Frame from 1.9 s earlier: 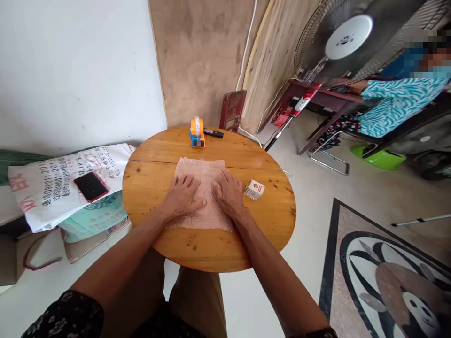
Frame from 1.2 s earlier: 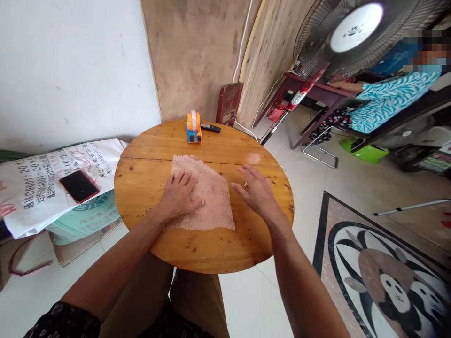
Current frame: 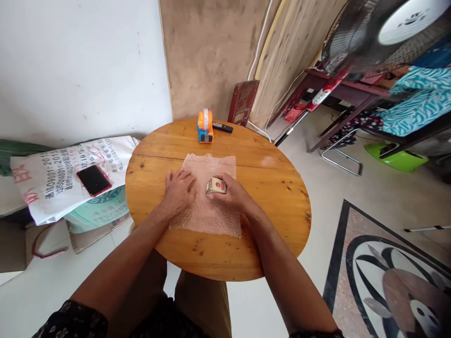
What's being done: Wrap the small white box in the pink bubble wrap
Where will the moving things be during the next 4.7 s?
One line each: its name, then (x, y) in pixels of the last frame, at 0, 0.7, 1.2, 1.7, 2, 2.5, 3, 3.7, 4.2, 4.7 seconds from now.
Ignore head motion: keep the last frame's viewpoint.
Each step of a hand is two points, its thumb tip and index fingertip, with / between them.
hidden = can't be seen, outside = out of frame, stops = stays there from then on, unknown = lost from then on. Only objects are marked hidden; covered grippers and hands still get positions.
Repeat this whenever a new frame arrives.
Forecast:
small white box with red logo: (216, 187) (210, 191) stops
pink bubble wrap sheet: (207, 195) (206, 197) (206, 196) (206, 195) (208, 197) (209, 196) (208, 195) (210, 180) stops
left hand: (192, 187)/(197, 180) (193, 187)/(197, 180) (193, 187)/(197, 179) (192, 185)/(196, 178) (195, 210)/(199, 201) (195, 218)/(198, 222) (191, 224)/(193, 228) (199, 183)/(199, 185) (209, 186)/(205, 188) (208, 187)/(204, 189)
right hand: (211, 196)/(212, 180) (211, 202)/(207, 182) (212, 200)/(210, 188) (213, 201)/(209, 186) (211, 201)/(207, 182) (214, 192)/(212, 178) (211, 202)/(209, 182) (220, 188)/(224, 187) (221, 187)/(228, 190) (220, 188)/(226, 190)

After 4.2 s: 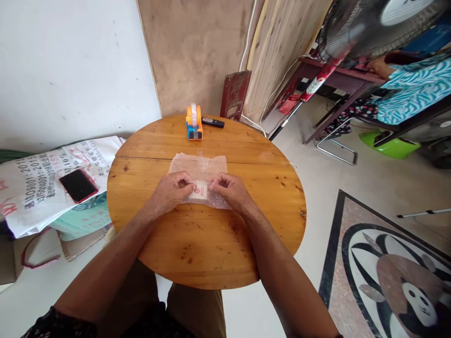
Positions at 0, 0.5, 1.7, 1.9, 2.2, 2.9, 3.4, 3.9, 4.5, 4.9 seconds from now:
pink bubble wrap sheet: (199, 180) (200, 183) (194, 181) (190, 179) (191, 180) (191, 182) (195, 178) (203, 177) (212, 182) (211, 181)
left hand: (196, 187)/(192, 189) (195, 188)/(191, 191) (170, 180)/(170, 174) (165, 190)/(156, 185) (173, 190)/(167, 188) (185, 190)/(180, 189) (192, 185)/(189, 188) (196, 194)/(198, 195) stops
right hand: (209, 187)/(216, 189) (208, 188)/(215, 190) (195, 198)/(198, 196) (196, 199)/(198, 195) (195, 199)/(196, 196) (194, 199)/(192, 194) (194, 199)/(191, 193) (199, 200)/(195, 186) (220, 186)/(231, 172) (217, 188)/(226, 174)

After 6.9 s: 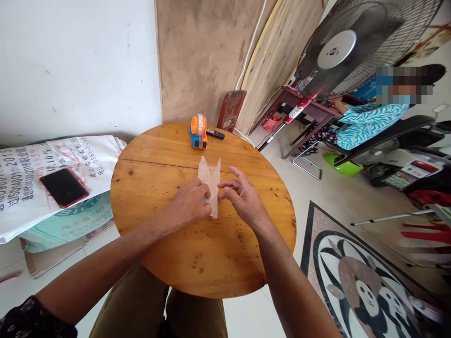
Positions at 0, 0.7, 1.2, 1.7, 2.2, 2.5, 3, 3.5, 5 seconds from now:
pink bubble wrap sheet: (210, 187) (210, 189) (210, 194) (209, 192) (209, 192) (209, 192) (210, 188) (212, 193) (204, 205)
left hand: (204, 203)/(207, 199) (204, 205)/(209, 200) (205, 204)/(214, 193) (206, 205)/(215, 197) (206, 205)/(216, 198) (205, 204)/(215, 197) (205, 204)/(214, 198) (203, 203)/(203, 197) (202, 201)/(202, 198)
right hand: (225, 189)/(227, 167) (216, 166)/(210, 161) (211, 172)/(205, 163) (210, 170)/(214, 171) (211, 174)/(209, 171) (208, 170)/(210, 173) (209, 163)/(214, 167) (218, 180)/(222, 184) (211, 191)/(213, 196)

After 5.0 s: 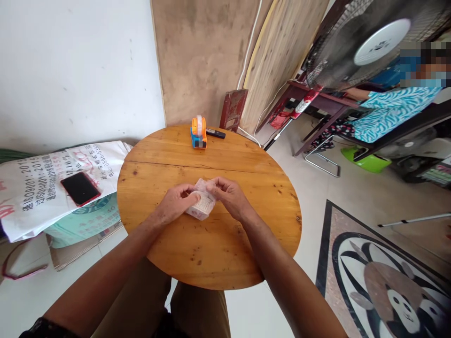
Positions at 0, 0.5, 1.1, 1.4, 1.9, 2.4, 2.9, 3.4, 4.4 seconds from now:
left hand: (199, 197)/(201, 195) (201, 194)/(199, 197) (202, 198)/(207, 190) (203, 202)/(208, 195) (206, 202)/(209, 197) (200, 193)/(202, 197) (198, 197)/(200, 192) (196, 194)/(199, 195) (194, 191)/(194, 187)
right hand: (206, 186)/(210, 191) (198, 209)/(201, 177) (206, 195)/(208, 172) (208, 195)/(205, 181) (210, 185)/(208, 189) (205, 193)/(198, 194) (204, 196)/(196, 196) (201, 200)/(195, 200) (211, 196)/(206, 193)

